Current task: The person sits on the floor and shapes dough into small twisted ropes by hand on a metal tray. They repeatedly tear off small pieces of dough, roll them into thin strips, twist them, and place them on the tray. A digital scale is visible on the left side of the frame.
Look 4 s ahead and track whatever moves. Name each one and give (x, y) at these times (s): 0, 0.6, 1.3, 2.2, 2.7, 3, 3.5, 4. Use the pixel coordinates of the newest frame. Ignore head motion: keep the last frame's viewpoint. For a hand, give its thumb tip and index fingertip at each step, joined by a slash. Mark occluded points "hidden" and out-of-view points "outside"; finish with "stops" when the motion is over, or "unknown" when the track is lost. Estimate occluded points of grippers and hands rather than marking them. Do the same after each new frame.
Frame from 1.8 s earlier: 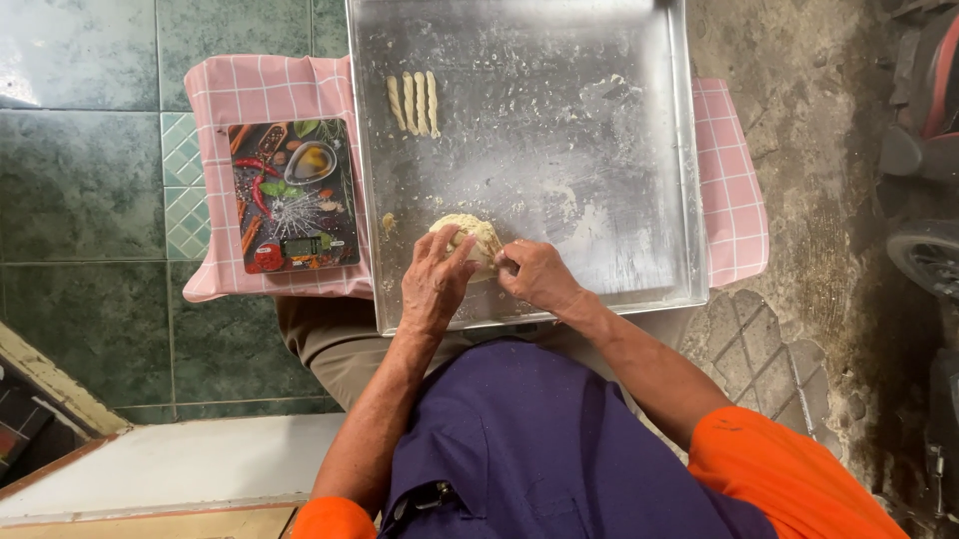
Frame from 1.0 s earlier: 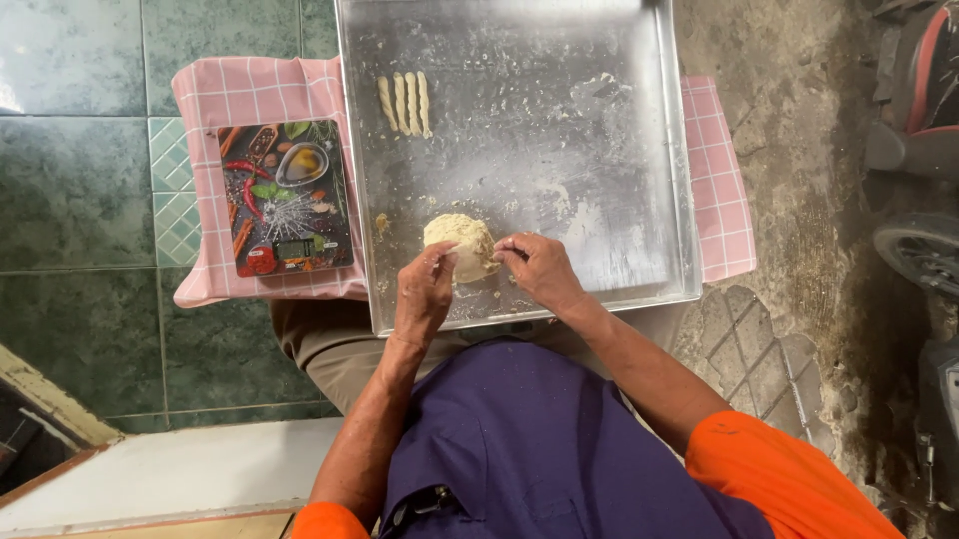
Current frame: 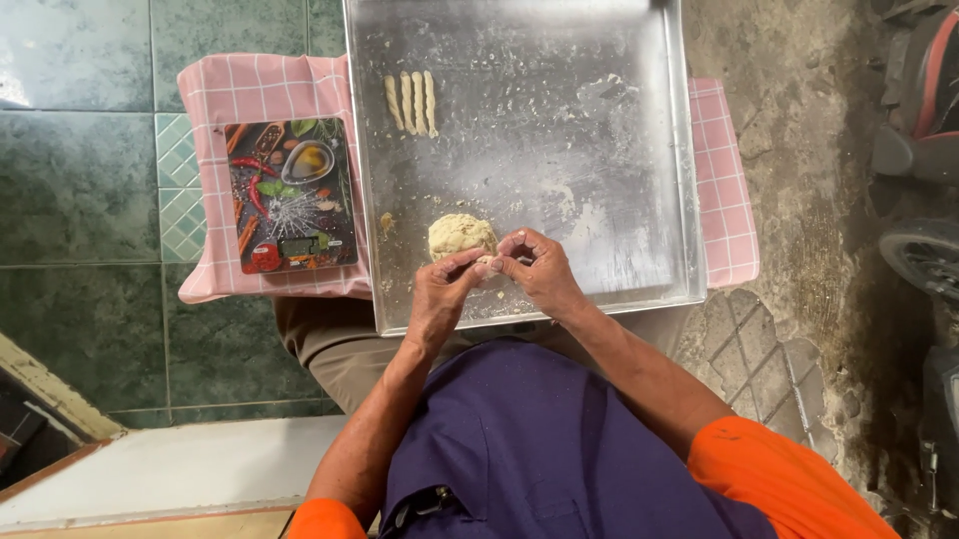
small piece of dough: (489, 265) (487, 267) (492, 274) (310, 197) (300, 200) stops
left hand: (490, 264)/(487, 248) (487, 268)/(485, 247) (494, 274)/(495, 259) (290, 189)/(294, 189) (211, 233)/(199, 211) (293, 233)/(272, 221) (232, 246)/(214, 210) (226, 256)/(185, 235)
right hand: (490, 259)/(497, 250) (477, 260)/(475, 259) (490, 270)/(491, 261) (521, 245)/(519, 249) (526, 234)/(529, 239) (529, 235)/(532, 241) (530, 233)/(531, 239) (503, 275)/(506, 260)

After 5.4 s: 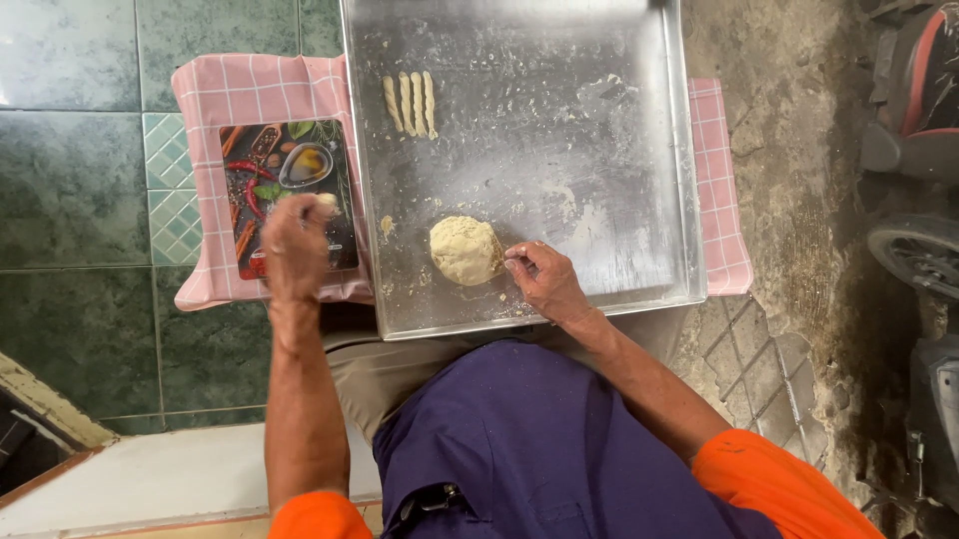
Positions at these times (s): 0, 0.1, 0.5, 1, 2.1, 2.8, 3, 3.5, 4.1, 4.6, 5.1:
small piece of dough: (325, 204) (383, 225) (485, 274) (475, 277) (306, 204) (306, 204) (306, 204) (310, 203) (258, 200) (266, 202) (285, 209)
left hand: (322, 204)/(325, 206) (380, 223)/(385, 226) (495, 290)/(479, 250) (479, 282)/(482, 271) (183, 258)/(193, 239) (187, 253)/(200, 225) (204, 227)/(215, 205) (313, 207)/(301, 196) (251, 196)/(249, 193) (259, 199)/(255, 195) (250, 198)/(250, 183)
right hand: (508, 261)/(507, 260) (503, 260)/(501, 256) (492, 266)/(494, 256) (493, 278)/(490, 269) (530, 235)/(537, 232) (533, 226)/(539, 227) (533, 227)/(536, 230) stops

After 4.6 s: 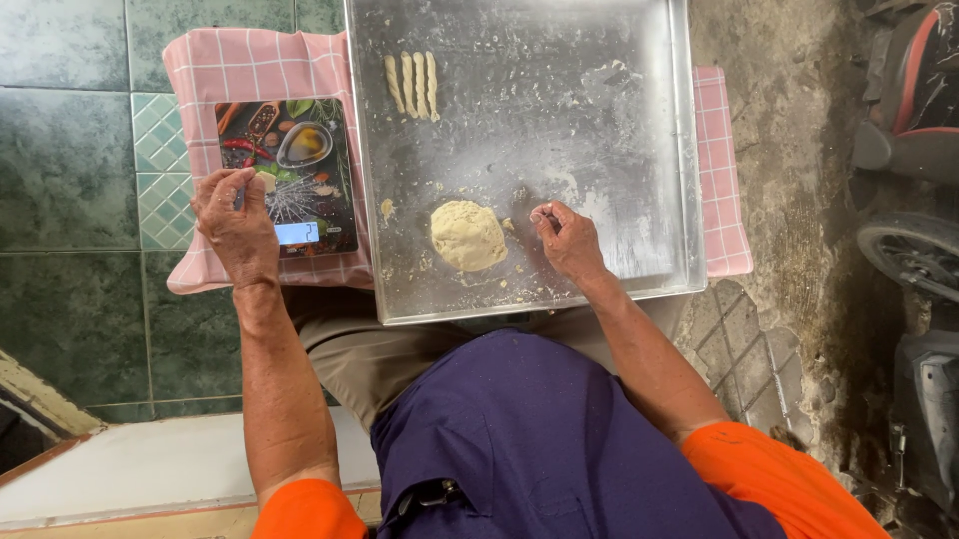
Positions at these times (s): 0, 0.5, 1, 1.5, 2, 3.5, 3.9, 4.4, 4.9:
small piece of dough: (265, 181) (284, 189) (284, 189) (284, 189) (350, 203) (495, 255) (497, 260) (503, 259) (510, 248)
left hand: (258, 178)/(254, 174) (249, 177)/(248, 162) (207, 207)/(206, 190) (280, 196)/(259, 177) (355, 204)/(362, 215) (486, 252)/(486, 246) (482, 253)/(487, 248) (493, 253)/(498, 248) (504, 258)/(509, 263)
right hand: (535, 214)/(536, 220) (534, 214)/(535, 220) (534, 214)/(532, 221) (534, 213)/(535, 219) (522, 223)/(522, 225) (499, 233)/(495, 245) (497, 251)/(495, 254) (498, 258)/(504, 257) (510, 245)/(515, 244)

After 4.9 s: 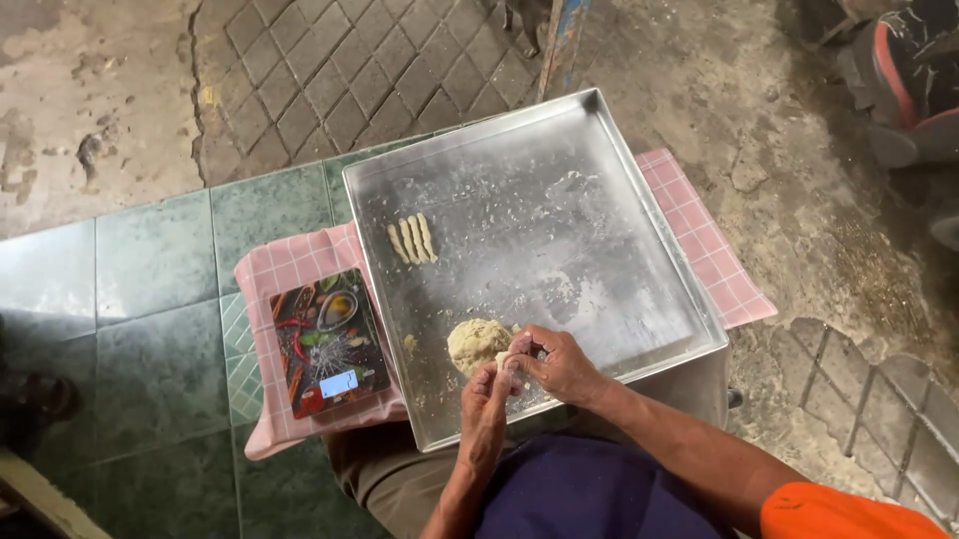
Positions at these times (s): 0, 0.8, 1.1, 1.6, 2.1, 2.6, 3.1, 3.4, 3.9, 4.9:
small piece of dough: (505, 362) (515, 371) (530, 384) (514, 370) (536, 355) (540, 349) (537, 346) (537, 345) (533, 350) (527, 353)
left hand: (505, 372)/(513, 375) (523, 379)/(508, 373) (534, 391)/(525, 375) (477, 389)/(469, 370) (396, 387)/(395, 366) (348, 304)/(329, 280) (378, 421)/(377, 398) (367, 383)/(359, 350) (329, 314)/(301, 302) (382, 375)/(358, 352)
right hand: (506, 359)/(513, 357) (509, 375)/(510, 365) (524, 385)/(526, 378) (511, 368)/(513, 362) (534, 352)/(537, 349) (537, 346)/(539, 343) (534, 341)/(536, 339) (535, 341)/(538, 339) (529, 346)/(533, 344) (523, 350)/(527, 346)

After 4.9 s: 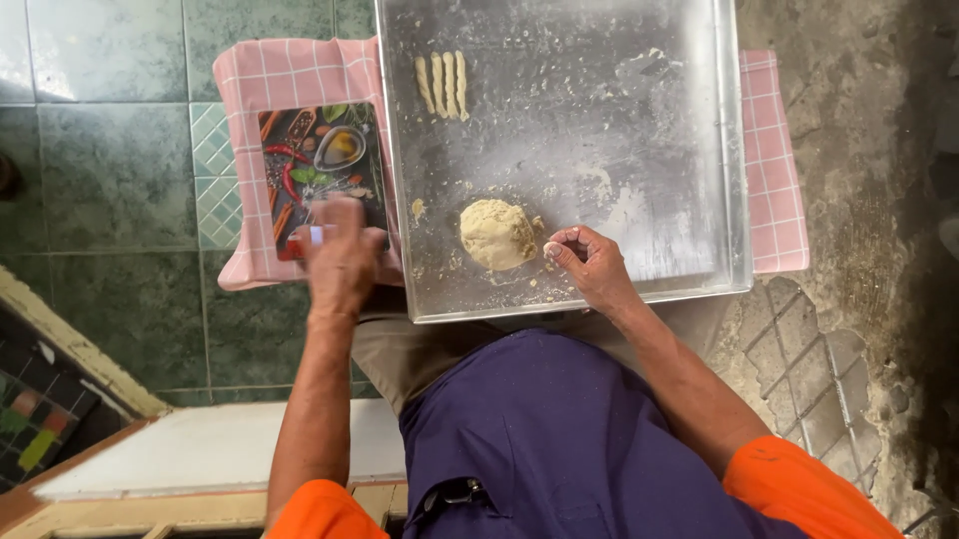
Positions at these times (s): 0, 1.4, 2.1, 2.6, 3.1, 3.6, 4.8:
small piece of dough: (551, 249) (522, 275) (530, 269) (528, 283) (532, 271) (531, 291) (436, 231)
left hand: (379, 235)/(355, 203) (514, 278)/(524, 275) (523, 277)/(529, 294) (517, 291)/(528, 291) (529, 276)/(523, 263) (525, 285)/(528, 289) (434, 232)/(437, 227)
right hand: (548, 244)/(550, 241) (526, 282)/(534, 265) (544, 274)/(537, 263) (525, 300)/(528, 281) (524, 285)/(531, 266) (528, 308)/(530, 276) (529, 258)/(521, 254)

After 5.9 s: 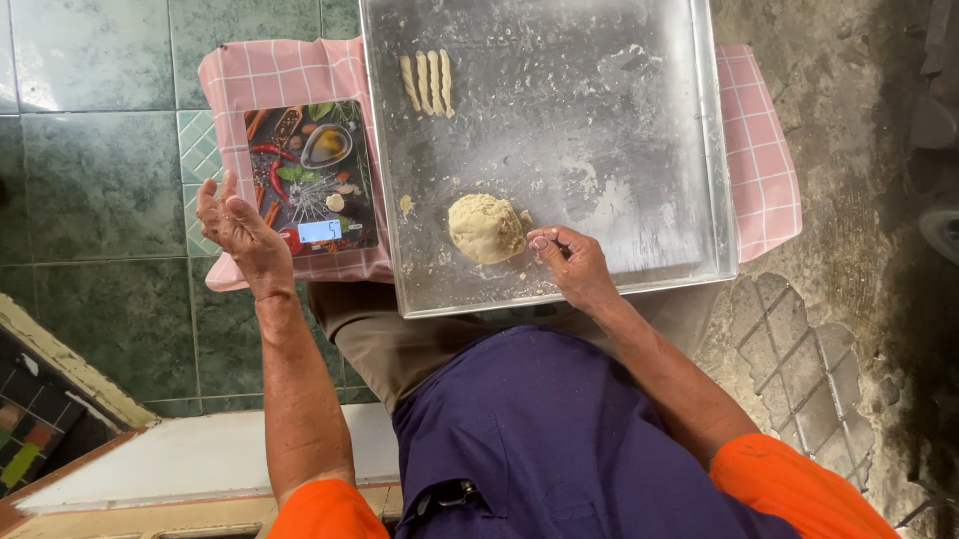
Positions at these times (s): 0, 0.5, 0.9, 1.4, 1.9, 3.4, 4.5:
small piece of dough: (334, 202) (334, 202) (334, 202) (334, 202) (342, 197) (511, 268) (514, 285)
left hand: (238, 204)/(237, 172) (247, 202)/(251, 169) (341, 203)/(322, 183) (341, 204)/(320, 186) (342, 201)/(345, 198) (502, 256)/(521, 264) (502, 262)/(506, 276)
right hand: (536, 237)/(528, 239) (537, 236)/(529, 239) (535, 236)/(531, 235) (534, 219)/(534, 214) (525, 219)/(526, 210) (503, 279)/(512, 252) (517, 284)/(516, 251)

